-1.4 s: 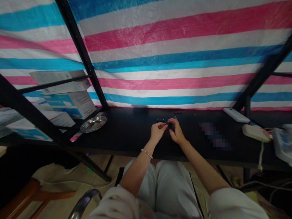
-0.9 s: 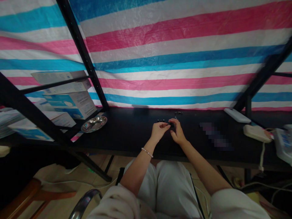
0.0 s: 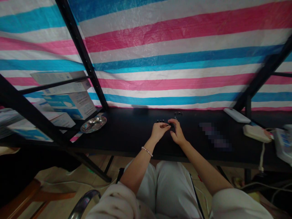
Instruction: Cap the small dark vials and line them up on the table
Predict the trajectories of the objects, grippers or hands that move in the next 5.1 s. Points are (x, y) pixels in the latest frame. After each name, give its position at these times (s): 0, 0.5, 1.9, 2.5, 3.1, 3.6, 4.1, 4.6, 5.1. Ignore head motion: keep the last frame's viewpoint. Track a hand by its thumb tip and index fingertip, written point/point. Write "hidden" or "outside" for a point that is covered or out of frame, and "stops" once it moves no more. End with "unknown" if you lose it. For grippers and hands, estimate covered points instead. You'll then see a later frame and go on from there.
small dark vial: (165, 126) (165, 126) (155, 123) (155, 123) (155, 122) (155, 122) (155, 122) (155, 122) hidden
small dark vial: hidden hidden hidden hidden (171, 122) (171, 122) (167, 121) (163, 120) (158, 118)
left hand: (171, 127)/(170, 126) (172, 127)/(171, 126) (159, 125)/(159, 124) (156, 127)/(154, 127) (152, 120)/(151, 117) (170, 118)/(169, 117) (173, 120)/(171, 119) (171, 118)/(170, 118) (163, 117)/(163, 116)
right hand: (171, 131)/(170, 122) (171, 131)/(170, 122) (172, 130)/(172, 121) (173, 128)/(171, 122) (181, 118)/(182, 116) (175, 119)/(178, 118) (174, 121)/(177, 120) (175, 122)/(177, 122) (172, 121)/(172, 120)

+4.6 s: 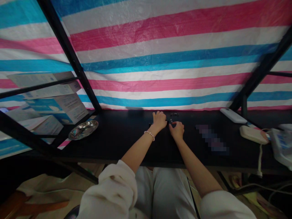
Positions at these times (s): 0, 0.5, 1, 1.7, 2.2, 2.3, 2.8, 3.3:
small dark vial: (157, 124) (152, 123) (148, 127) (149, 128) (150, 128) (151, 129) (154, 130) (155, 131)
small vial cap: (171, 122) (166, 122) (163, 125) (162, 126) (161, 126) (161, 126) (162, 128) (163, 128)
left hand: (167, 121)/(166, 121) (158, 120)/(157, 120) (153, 124)/(153, 124) (153, 125)/(153, 126) (155, 126)/(154, 126) (156, 127)/(155, 126) (159, 128)/(159, 127) (160, 129)/(160, 128)
right hand: (171, 124)/(173, 124) (167, 125)/(167, 123) (164, 127)/(162, 125) (164, 129)/(161, 126) (164, 129)/(161, 125) (163, 129)/(161, 125) (164, 133)/(164, 122) (164, 133)/(164, 123)

